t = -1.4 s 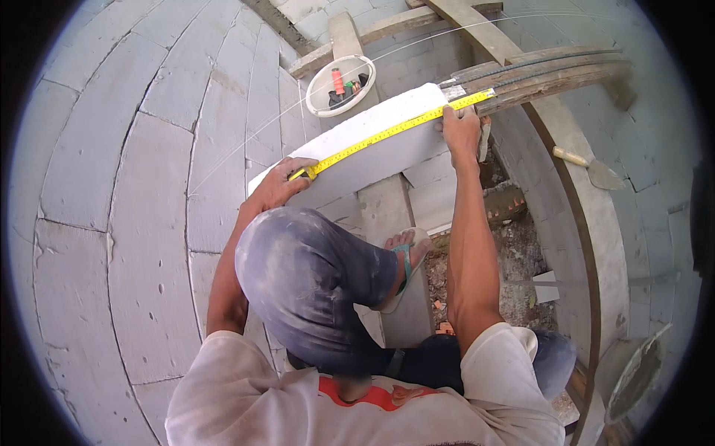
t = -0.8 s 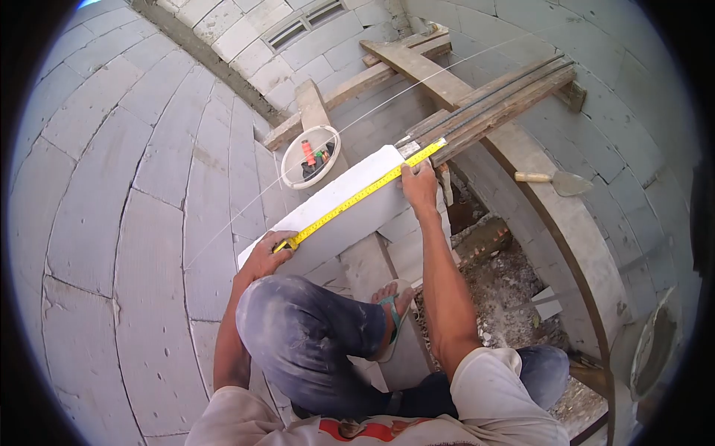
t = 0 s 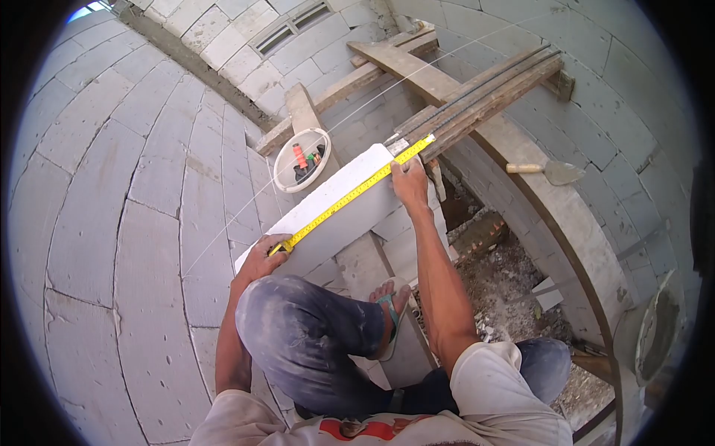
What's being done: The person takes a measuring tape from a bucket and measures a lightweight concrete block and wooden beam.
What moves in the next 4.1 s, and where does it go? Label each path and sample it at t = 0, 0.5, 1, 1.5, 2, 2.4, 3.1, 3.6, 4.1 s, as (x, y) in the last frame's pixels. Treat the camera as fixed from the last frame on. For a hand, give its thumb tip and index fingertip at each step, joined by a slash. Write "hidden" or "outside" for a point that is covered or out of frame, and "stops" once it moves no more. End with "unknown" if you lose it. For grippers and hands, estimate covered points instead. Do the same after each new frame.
right hand: (394, 162)/(399, 169) (392, 163)/(398, 168) (392, 164)/(401, 166) (390, 161)/(399, 169) (409, 161)/(396, 180) (412, 161)/(405, 173) (436, 119)/(427, 107) (442, 125)/(430, 116) (495, 128)/(490, 126)

